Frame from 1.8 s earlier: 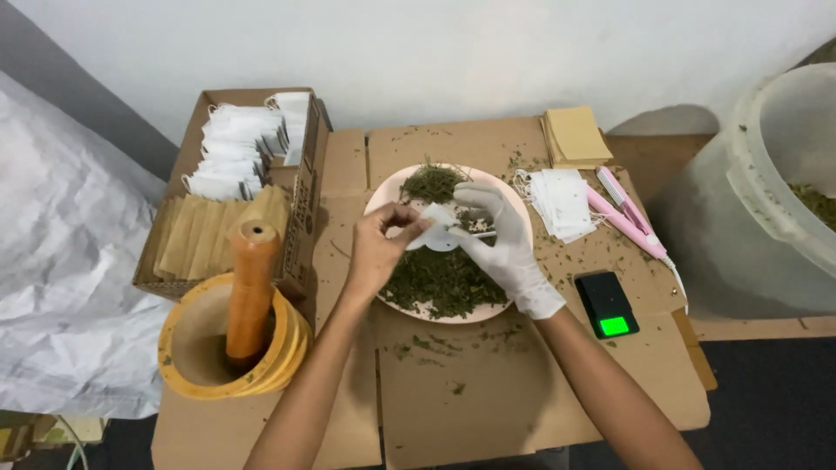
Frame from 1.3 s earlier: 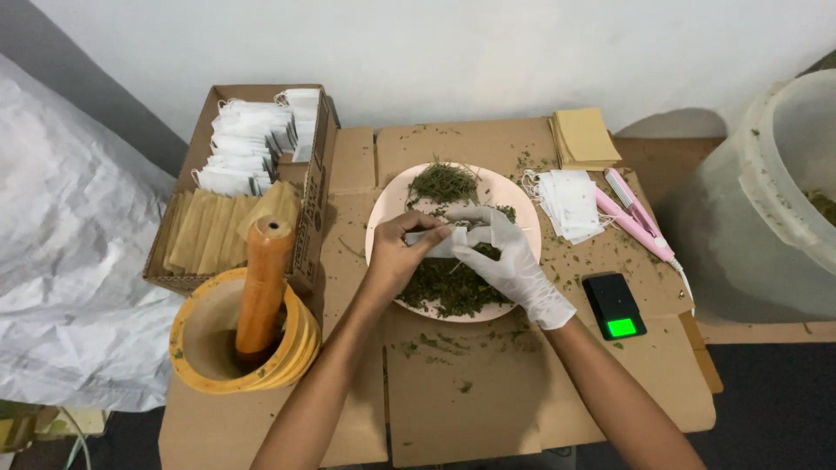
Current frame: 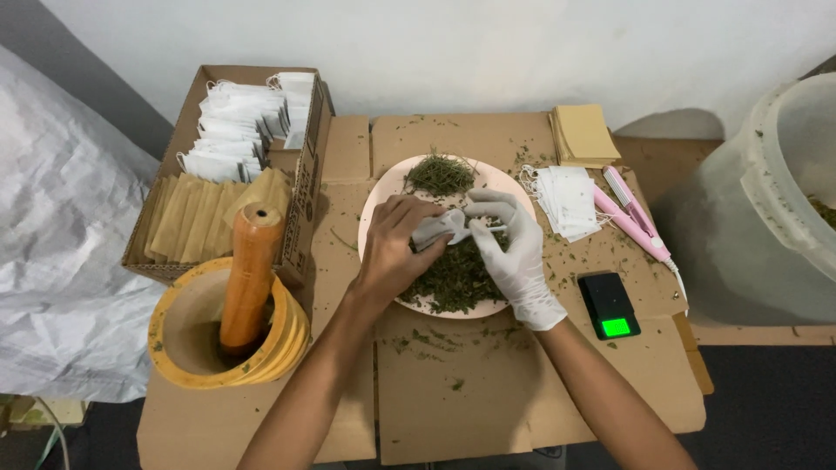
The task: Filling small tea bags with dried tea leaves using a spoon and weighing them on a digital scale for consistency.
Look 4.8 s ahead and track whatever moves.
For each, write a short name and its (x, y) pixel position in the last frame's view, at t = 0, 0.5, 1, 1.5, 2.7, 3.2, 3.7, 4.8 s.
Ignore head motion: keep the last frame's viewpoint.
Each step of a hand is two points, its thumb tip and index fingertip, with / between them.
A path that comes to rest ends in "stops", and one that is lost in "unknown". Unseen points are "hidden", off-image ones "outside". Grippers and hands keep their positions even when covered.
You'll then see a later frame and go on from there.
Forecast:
white tea bag: (440, 230) (388, 195) (377, 195) (382, 196) (387, 199) (390, 200) stops
white plastic spoon: (489, 228) (470, 232) (441, 214) (496, 207) (520, 221) (531, 230) (491, 239) (497, 210)
left hand: (444, 233)/(443, 211) (406, 200)/(389, 176) (396, 197)/(375, 177) (401, 197)/(380, 176) (408, 201)/(387, 179) (408, 204)/(388, 180) stops
right hand: (471, 218)/(465, 211) (484, 236)/(484, 226) (460, 209)/(446, 214) (521, 219)/(506, 205) (535, 219)/(538, 200) (546, 211)/(550, 209) (506, 226)/(504, 219) (526, 198)/(519, 195)

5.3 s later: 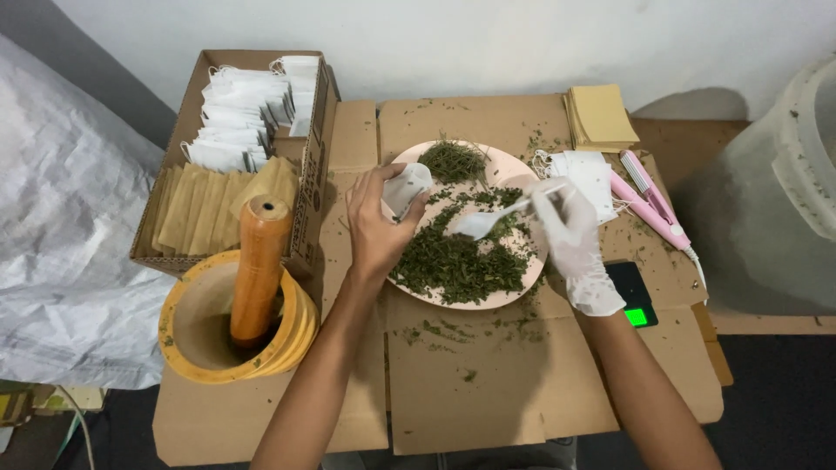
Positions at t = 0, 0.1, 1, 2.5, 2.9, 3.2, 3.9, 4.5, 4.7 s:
white tea bag: (405, 191) (405, 191) (412, 192) (398, 185) (390, 182) (394, 180) (392, 179) (396, 179) (403, 181)
white plastic spoon: (507, 210) (526, 208) (522, 201) (485, 183) (489, 202) (508, 186) (519, 197) (498, 196) (501, 192)
left hand: (427, 197)/(404, 171) (427, 198)/(404, 170) (435, 201)/(410, 170) (418, 194)/(397, 163) (413, 184)/(390, 158) (413, 187)/(391, 159) (413, 182)/(392, 157) (413, 185)/(393, 156) (421, 185)/(398, 150)
right hand: (536, 191)/(527, 193) (550, 186)/(542, 190) (552, 183)/(546, 186) (517, 171)/(507, 168) (517, 180)/(511, 183) (538, 168)/(532, 172) (540, 169)/(532, 176) (520, 174)/(513, 178) (526, 173)/(520, 176)

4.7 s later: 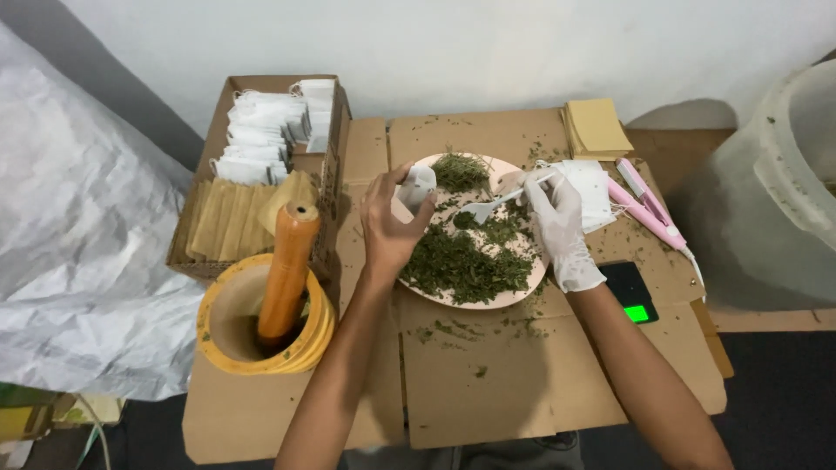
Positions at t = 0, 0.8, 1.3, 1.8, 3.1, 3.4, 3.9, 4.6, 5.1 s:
white tea bag: (415, 189) (448, 210) (444, 213) (404, 189) (414, 192) (416, 194) (432, 205) (440, 214) (441, 214)
white plastic spoon: (506, 198) (527, 182) (497, 210) (473, 227) (485, 220) (503, 204) (524, 188) (512, 192) (512, 189)
left hand: (432, 193)/(411, 162) (461, 222)/(452, 185) (456, 220)/(449, 184) (419, 191)/(396, 164) (432, 197)/(410, 165) (435, 200)/(415, 169) (450, 213)/(432, 181) (461, 219)/(445, 185) (459, 221)/(444, 187)
right hand: (528, 180)/(522, 184) (564, 169)/(555, 173) (503, 220)/(502, 214) (494, 206)/(487, 210) (503, 205)/(497, 208) (527, 187)/(522, 193) (560, 171)/(553, 179) (545, 186)/(543, 188) (545, 185)/(542, 186)

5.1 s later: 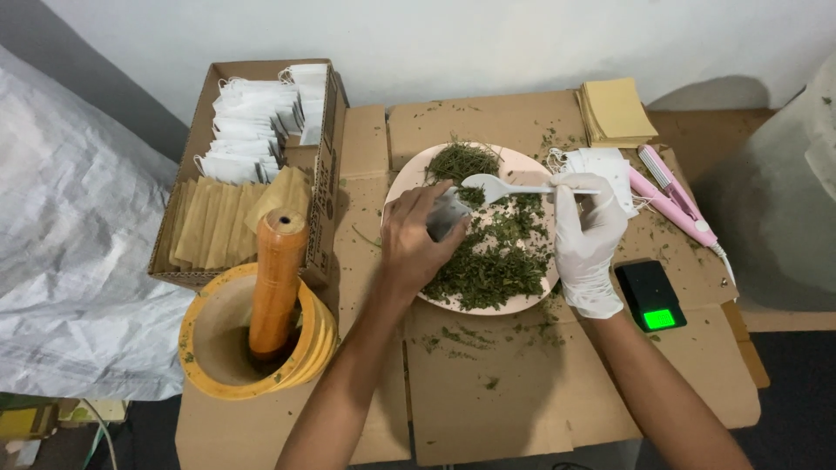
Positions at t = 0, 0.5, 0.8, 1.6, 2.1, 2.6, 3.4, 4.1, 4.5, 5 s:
white tea bag: (445, 214) (445, 213) (445, 213) (447, 212) (437, 195) (454, 206) (480, 216) (477, 229) (481, 227) (478, 235)
white plastic spoon: (526, 189) (527, 191) (524, 191) (520, 194) (516, 192) (492, 243) stops
left hand: (466, 221)/(448, 184) (467, 218)/(450, 181) (467, 219)/(450, 180) (468, 221)/(449, 183) (455, 207)/(431, 178) (471, 215)/(456, 189) (475, 210)/(479, 213) (475, 216)/(478, 222) (467, 208)/(478, 210) (466, 212)/(474, 216)
right hand: (563, 181)/(560, 183) (562, 183)/(558, 183) (554, 185)/(553, 186) (542, 195)/(541, 195) (527, 190)/(525, 185) (466, 255)/(474, 219) (503, 214)/(504, 211) (499, 217)/(502, 209) (501, 215)/(503, 208) (488, 225)/(491, 214)

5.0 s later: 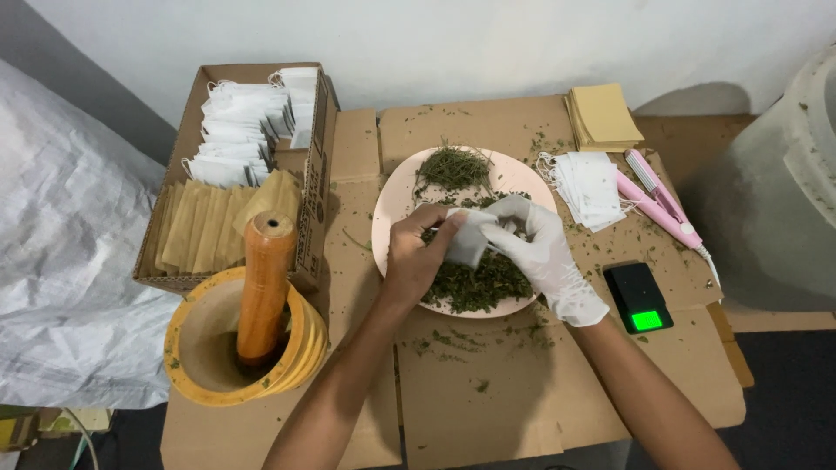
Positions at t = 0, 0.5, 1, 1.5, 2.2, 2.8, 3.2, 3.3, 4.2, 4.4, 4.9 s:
white tea bag: (469, 236) (479, 219) (480, 221) (491, 220) (652, 268) (646, 275) stops
left hand: (456, 213)/(465, 217) (480, 238)/(474, 237) (472, 223)/(463, 247) (466, 216)/(475, 226) (640, 251)/(642, 255) (629, 260)/(628, 266) (630, 257)/(626, 264) (626, 257)/(623, 265) (627, 250)/(622, 251) (622, 248)/(619, 251) (621, 246)/(619, 247)
right hand: (479, 226)/(482, 216) (504, 208)/(503, 205) (496, 209)/(500, 205) (521, 206)/(521, 201) (678, 271)/(693, 269) (677, 278)/(690, 275) (684, 279)/(692, 274) (689, 280)/(692, 276) (703, 279)/(700, 274) stops

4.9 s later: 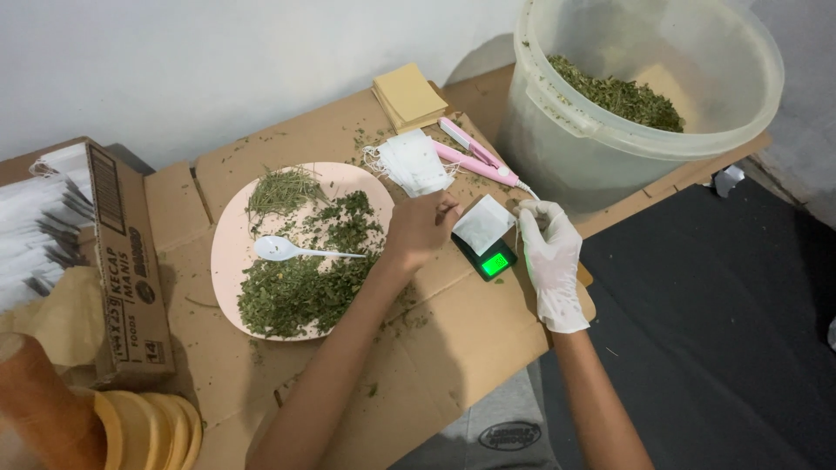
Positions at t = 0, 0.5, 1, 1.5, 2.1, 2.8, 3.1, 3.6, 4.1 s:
white tea bag: (483, 225) (483, 225) (483, 225) (460, 229) (254, 248) (249, 252) (246, 253) (240, 240) (238, 242)
white plastic spoon: (307, 252) (307, 252) (307, 252) (307, 252) (302, 258) (302, 192) (296, 211) (289, 220) (270, 225)
left hand: (454, 207)/(456, 208) (452, 208)/(455, 209) (457, 213)/(460, 207) (443, 221)/(447, 183) (248, 255)/(252, 258) (244, 249)/(257, 253) (238, 248)/(254, 255) (217, 247)/(224, 232) (225, 242)/(232, 262)
right hand: (524, 209)/(521, 208) (522, 210)/(522, 209) (512, 214)/(519, 198) (487, 217)/(495, 184) (318, 267)/(323, 252) (337, 196)/(322, 192) (331, 211)/(312, 207) (322, 219)/(308, 216) (309, 225)/(296, 222)

